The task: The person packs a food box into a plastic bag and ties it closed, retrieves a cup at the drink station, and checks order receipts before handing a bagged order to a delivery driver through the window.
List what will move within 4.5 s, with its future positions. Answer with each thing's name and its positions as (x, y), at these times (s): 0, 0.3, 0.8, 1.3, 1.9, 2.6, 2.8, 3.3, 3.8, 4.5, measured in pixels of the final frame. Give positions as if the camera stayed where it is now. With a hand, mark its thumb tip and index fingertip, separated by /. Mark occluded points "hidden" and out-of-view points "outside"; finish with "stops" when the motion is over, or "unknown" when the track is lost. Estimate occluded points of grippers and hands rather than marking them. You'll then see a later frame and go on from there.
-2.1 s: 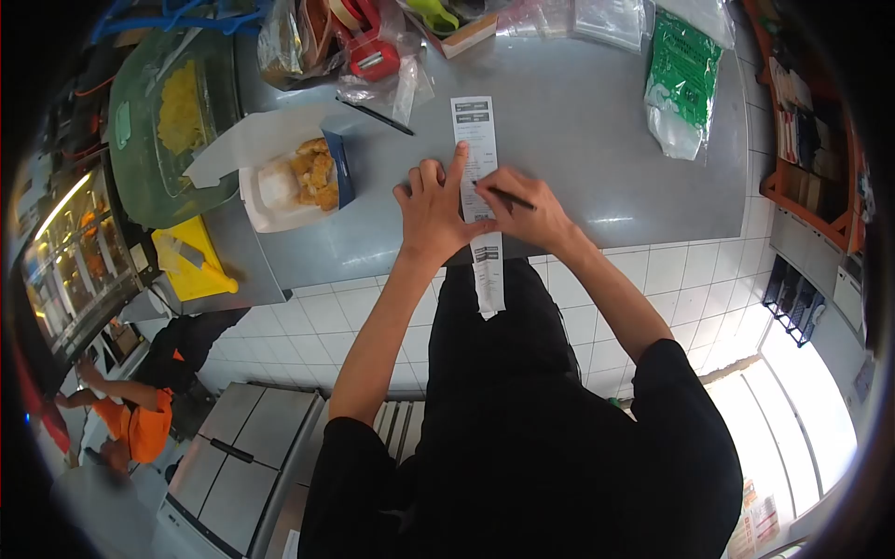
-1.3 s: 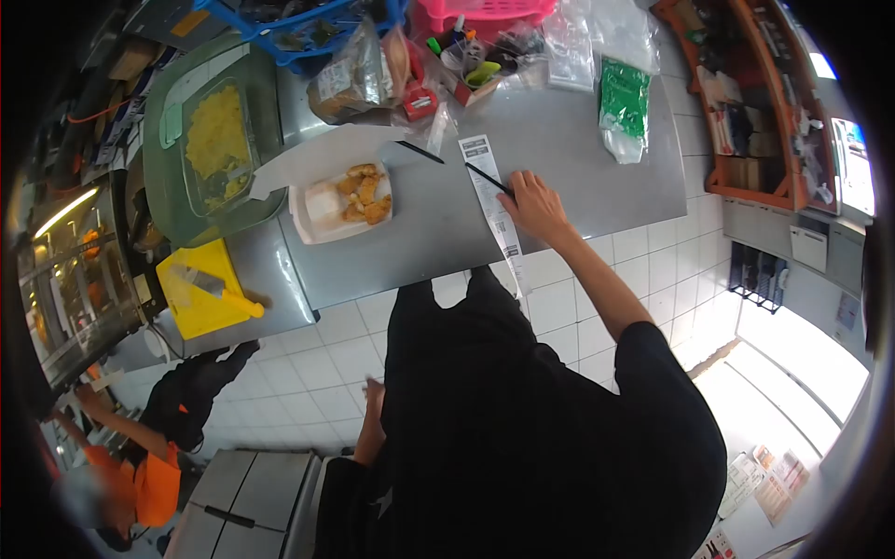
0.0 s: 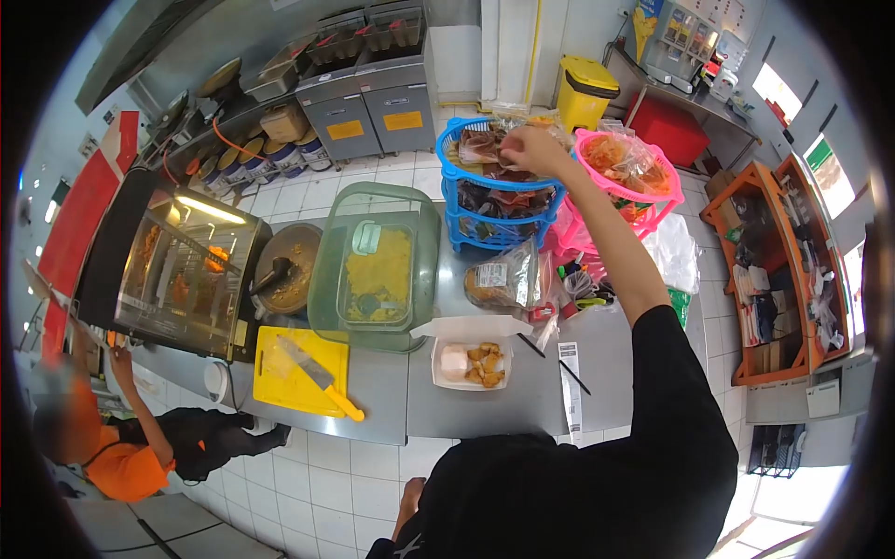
small sauce packet: hidden (472, 147) (501, 165) (490, 351) (481, 355) hidden hidden hidden hidden hidden
left hand: (429, 483)/(428, 481) (419, 459)/(420, 457) (424, 454)/(429, 454) (432, 335)/(429, 318) (444, 333)/(451, 331) (441, 365)/(434, 365) (445, 366)/(432, 358) (441, 367)/(434, 362) (442, 375)/(437, 365) (451, 377)/(442, 363)
right hand: (505, 154)/(507, 146) (484, 155)/(484, 148) (508, 149)/(510, 144) (504, 354)/(498, 336) (494, 331)/(489, 334) (494, 361)/(504, 345) (492, 361)/(509, 344) (497, 364)/(514, 348) (492, 366)/(508, 355) (500, 373)/(519, 360)

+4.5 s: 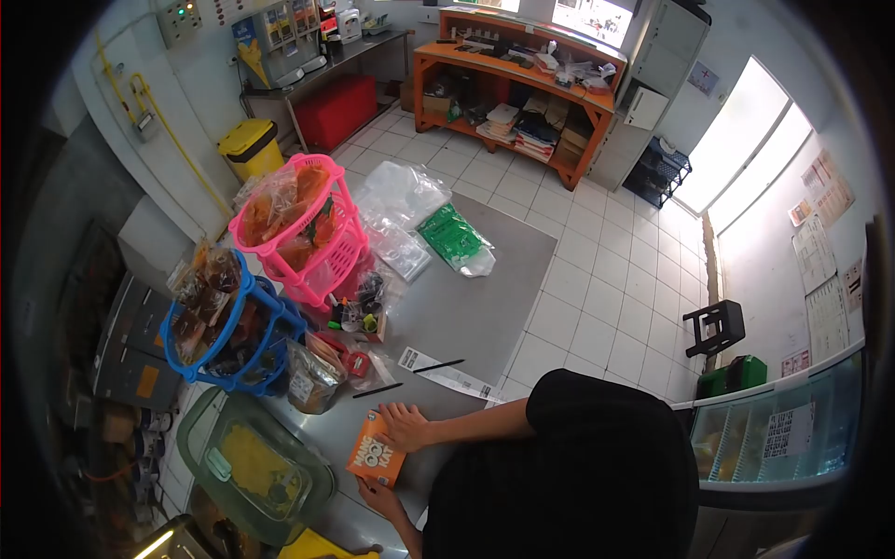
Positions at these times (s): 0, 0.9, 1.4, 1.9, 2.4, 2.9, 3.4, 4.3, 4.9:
clear plastic carrier bag: hidden hidden hidden hidden hidden (410, 184) (523, 193) (545, 430) (521, 519)
left hand: (367, 475)/(354, 473) (401, 469)/(375, 445) (409, 470)/(380, 449) (408, 461)/(381, 444) (430, 224)/(426, 217) (421, 203)/(406, 191) (505, 199)/(483, 196) (455, 514)/(449, 486) outside/(492, 558)
right hand: (383, 438)/(385, 413) (411, 457)/(383, 450) (422, 451)/(390, 451) (423, 310)/(407, 298) (418, 208)/(414, 201) (418, 173)/(418, 177) (521, 167)/(519, 176) (580, 356)/(557, 379) (500, 482)/(500, 501)

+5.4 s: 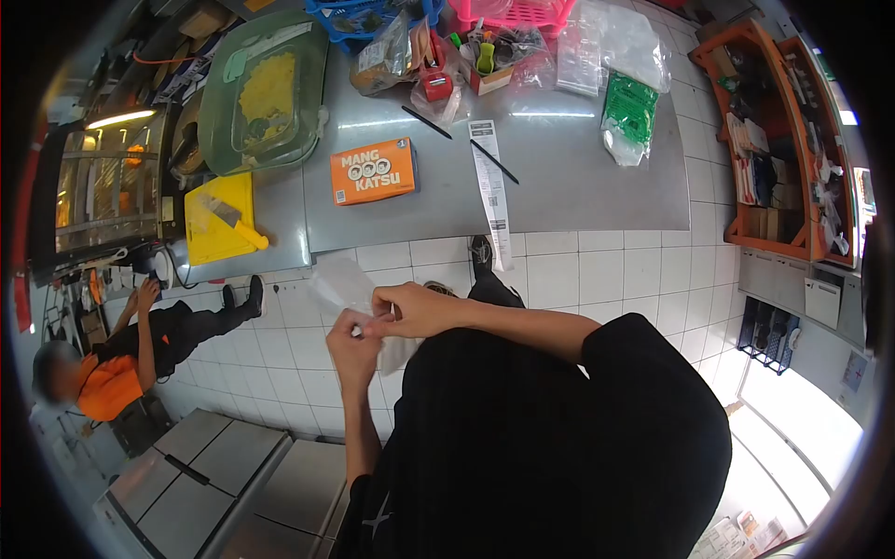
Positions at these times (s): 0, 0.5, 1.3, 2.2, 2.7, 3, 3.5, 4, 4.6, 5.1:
orange Mang Katsu food box: (373, 172) (373, 172) (373, 172) (392, 175) (338, 200) (372, 191) (366, 187) (380, 209) (386, 201) (381, 208)
clear plastic carrier bag: (361, 307) (398, 266) (334, 258) (273, 231) (303, 227) (314, 201) (355, 198) (327, 210) (337, 204) (314, 192)
left hand: (380, 318)/(376, 317) (376, 300)/(375, 306) (349, 233)/(339, 221) (284, 175)/(278, 163) (448, 261)/(461, 221) (278, 178)/(268, 154) (349, 204)/(355, 189) (256, 205)/(250, 194) (286, 212)/(267, 180) (243, 204)/(226, 183)
right hand: (373, 332)/(385, 317) (428, 268)/(437, 264) (386, 221)/(402, 203) (399, 220)/(358, 160) (322, 230)/(303, 192) (377, 228)/(345, 186) (365, 221)/(340, 178) (382, 242)/(353, 202) (391, 229)/(359, 192) (421, 195)/(401, 162)

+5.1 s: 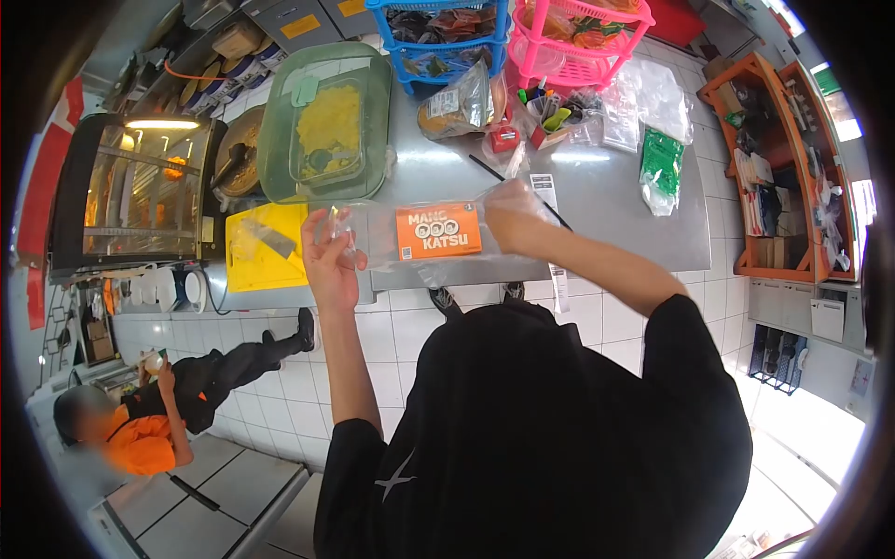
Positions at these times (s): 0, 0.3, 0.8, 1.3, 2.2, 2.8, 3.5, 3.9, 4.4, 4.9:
long paper receipt: (552, 224) (552, 224) (550, 236) (452, 141) (473, 256) (453, 259) (456, 256) (443, 267) stops
clear plastic carrier bag: (434, 235) (450, 252) (474, 254) (457, 275) (478, 257) (472, 261) (477, 261) (493, 255) stops
left hand: (346, 237)/(325, 212) (372, 261)/(361, 229) (385, 259)/(377, 232) (389, 252)/(379, 233) (443, 258)/(429, 241) (431, 242)/(415, 243) (441, 262)/(419, 258) (665, 236)/(658, 239) (662, 197)/(661, 184) (667, 203)/(662, 191)
right hand: (505, 244)/(484, 211) (492, 229)/(488, 207) (557, 262)/(545, 278) (417, 246)/(431, 254) (506, 249)/(506, 245) (504, 261)/(502, 259) (504, 282)/(502, 277) (668, 196)/(670, 198) (668, 200)/(668, 200) (677, 199)/(677, 190)

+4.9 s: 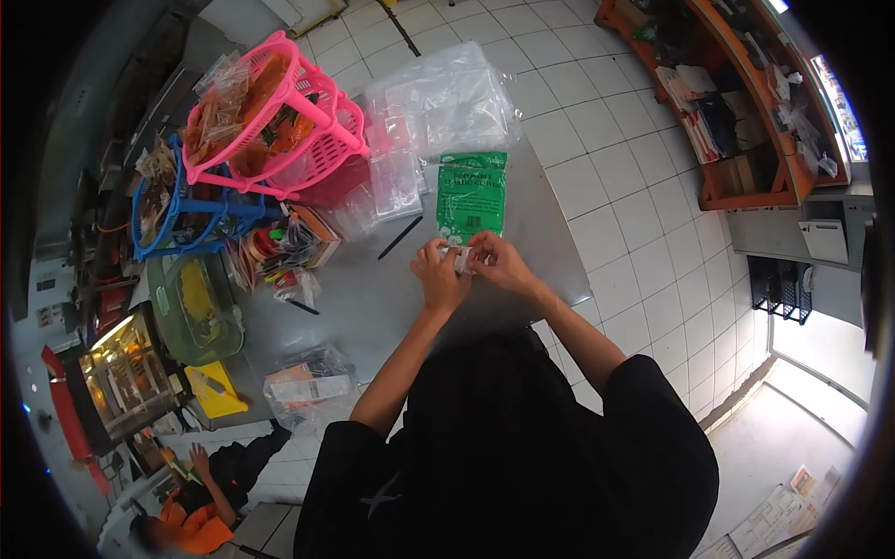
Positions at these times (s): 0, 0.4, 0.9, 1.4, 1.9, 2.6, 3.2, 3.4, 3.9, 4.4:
clear plastic carrier bag: (309, 390) (309, 390) (309, 390) (309, 390) (309, 390) (309, 390) (309, 390) (300, 401) (284, 417) (309, 393)
clear disposable plastic glove: hidden (462, 266) (461, 259) (472, 255) (491, 251) (497, 245) (350, 367) (266, 426) (222, 469) (293, 449)
left hand: (469, 265)/(458, 254) (453, 259)/(445, 265) (445, 255)/(434, 251) (462, 247)/(456, 252) (482, 265)/(488, 251) (476, 227)/(470, 228) (301, 399)/(265, 375) (337, 434)/(303, 409) (278, 448)/(267, 433) (303, 433)/(291, 420)
right hand: (470, 263)/(474, 246) (472, 274)/(473, 261) (482, 256)/(486, 253) (485, 258)/(493, 256) (499, 248)/(499, 249) (513, 252)/(511, 249) (366, 378)/(358, 369) (274, 420)/(276, 422) (238, 487)/(237, 489) (266, 446)/(270, 446)

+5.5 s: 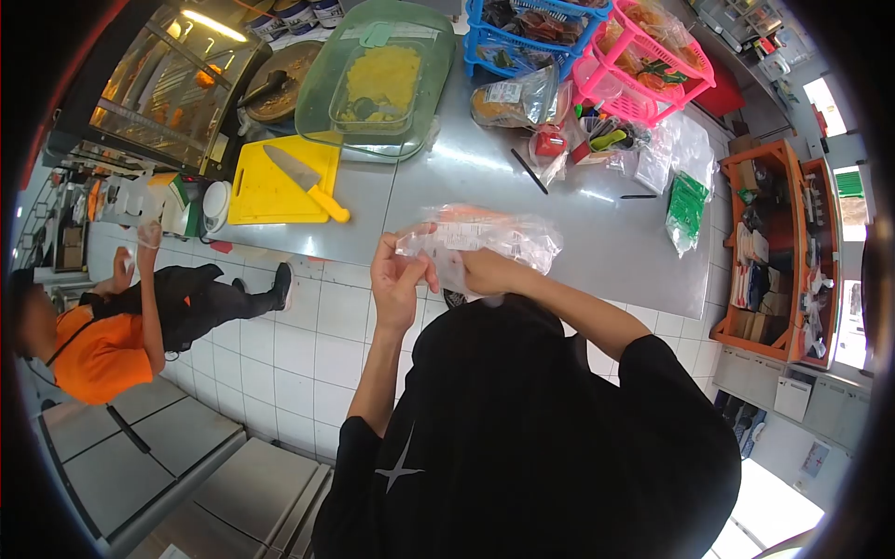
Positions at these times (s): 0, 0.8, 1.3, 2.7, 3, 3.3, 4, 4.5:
long paper receipt: (482, 239) (482, 239) (471, 232) hidden (594, 265) hidden hidden hidden
orange Mang Katsu food box: (477, 232) (477, 232) (477, 238) (611, 264) (600, 233) (587, 221) (460, 221) (540, 262)
clear plastic carrier bag: (482, 246) (497, 249) (513, 240) (661, 254) (680, 237) (703, 189) (549, 188) (588, 255)
left hand: (424, 258)/(411, 247) (448, 269)/(414, 223) (559, 255)/(542, 208) (677, 244)/(669, 237) (756, 213)/(736, 220) (738, 110)/(691, 99) (533, 174)/(509, 161) (595, 270)/(594, 243)
right hand: (451, 272)/(443, 259) (547, 273)/(552, 241) (571, 249)/(555, 234) (726, 224)/(705, 204) (666, 234)/(639, 210) (707, 218)/(671, 190) (636, 103)/(629, 95) (600, 112)/(598, 107)

